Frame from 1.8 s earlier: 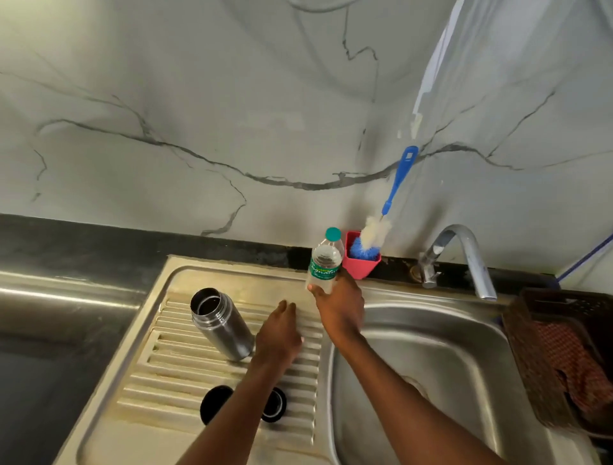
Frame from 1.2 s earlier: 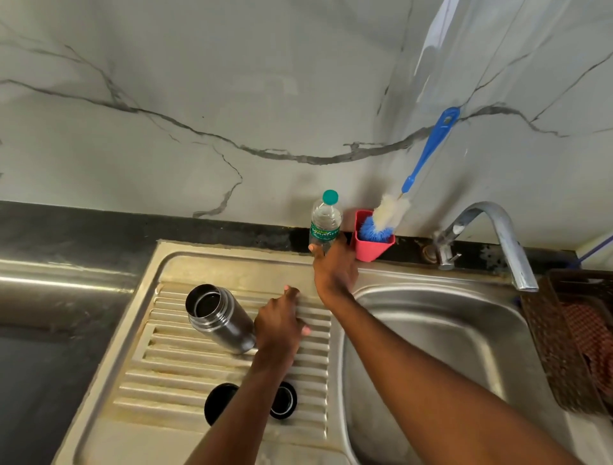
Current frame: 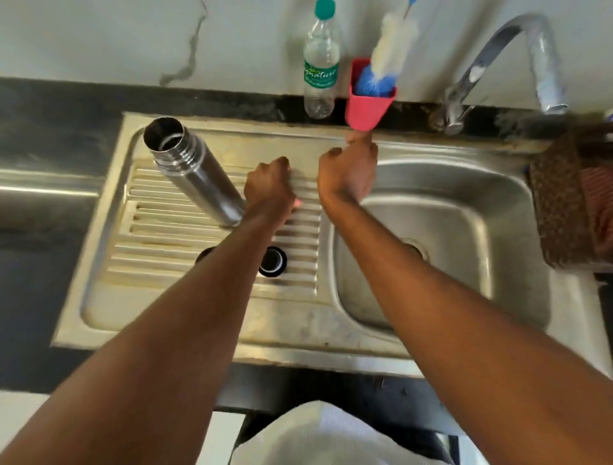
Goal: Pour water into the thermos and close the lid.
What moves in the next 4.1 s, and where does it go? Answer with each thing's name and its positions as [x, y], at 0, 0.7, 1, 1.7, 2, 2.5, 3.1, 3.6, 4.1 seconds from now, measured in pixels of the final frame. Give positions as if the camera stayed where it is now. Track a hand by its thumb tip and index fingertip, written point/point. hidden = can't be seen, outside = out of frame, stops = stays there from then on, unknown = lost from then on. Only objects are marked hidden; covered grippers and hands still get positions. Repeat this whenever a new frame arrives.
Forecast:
steel thermos flask: [196, 175] [196, 175] [196, 175] [200, 177] [231, 161] [375, 172] [459, 191] [414, 166] [397, 153]
black thermos stopper: [271, 261] [271, 261] [275, 249] [219, 122] [253, 78] [456, 70] [533, 121] [509, 82] [481, 66]
left hand: [297, 200]/[286, 174] [191, 259]/[191, 236] [209, 205]/[160, 173] [227, 184]/[197, 158] [260, 175]/[227, 144] [414, 196]/[387, 137] [506, 221]/[487, 155] [452, 198]/[438, 123] [428, 185]/[418, 112]
right hand: [342, 152]/[350, 141] [259, 293]/[271, 239] [265, 269]/[267, 238] [192, 143]/[206, 81] [242, 113]/[229, 17] [478, 117]/outside [546, 166]/[551, 75] [480, 85]/[495, 32] [450, 80]/[465, 17]

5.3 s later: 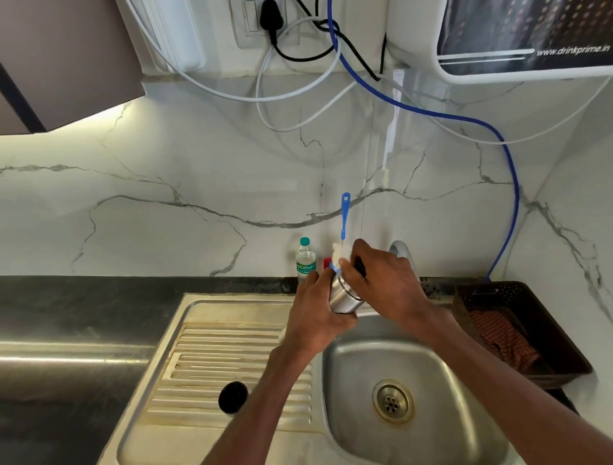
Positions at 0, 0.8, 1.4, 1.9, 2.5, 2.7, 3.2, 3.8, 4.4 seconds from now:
steel thermos flask: [339, 302] [246, 326] [206, 328] [250, 316] [321, 302] [327, 303] [315, 308] [306, 312] [310, 311]
black thermos stopper: [357, 268] [272, 296] [224, 298] [274, 286] hidden hidden hidden hidden hidden
steel thermos cup lid with black interior: [234, 398] [234, 398] [237, 397] [301, 276] [345, 273] [352, 273] [338, 275] [329, 277] [334, 279]
left hand: [356, 318]/[343, 281] [271, 335]/[256, 304] [226, 337]/[208, 315] [271, 326]/[255, 303] [342, 319]/[329, 289] [349, 319]/[335, 289] [339, 323]/[327, 289] [329, 326]/[317, 291] [331, 328]/[323, 291]
right hand: [343, 260]/[361, 267] [270, 276]/[287, 286] [235, 415]/[226, 386] [298, 272]/[304, 262] [343, 280]/[341, 252] [350, 281]/[347, 253] [340, 284]/[337, 253] [326, 280]/[327, 257] [326, 279]/[328, 252]

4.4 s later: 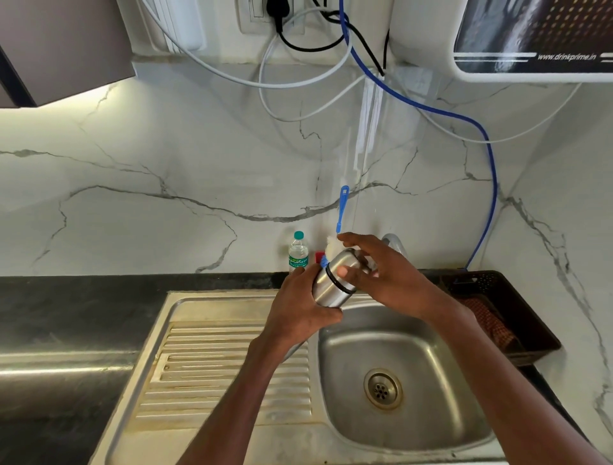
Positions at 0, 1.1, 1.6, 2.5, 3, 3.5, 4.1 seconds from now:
steel thermos flask: [320, 301] [328, 299] [327, 299] [305, 297] [289, 293] [252, 305] [240, 296]
steel thermos cup lid with black interior: [346, 268] [360, 268] [360, 267] [326, 267] [293, 266] [239, 270] [233, 263]
left hand: [343, 316]/[331, 281] [353, 315]/[341, 278] [352, 314]/[340, 274] [328, 311]/[318, 277] [311, 308]/[300, 278] [270, 307]/[255, 282] [216, 277]/[228, 277]
right hand: [340, 268]/[338, 242] [346, 268]/[346, 249] [342, 260]/[346, 242] [318, 249]/[322, 248] [301, 242]/[312, 252] [252, 332]/[267, 296] [223, 311]/[243, 289]

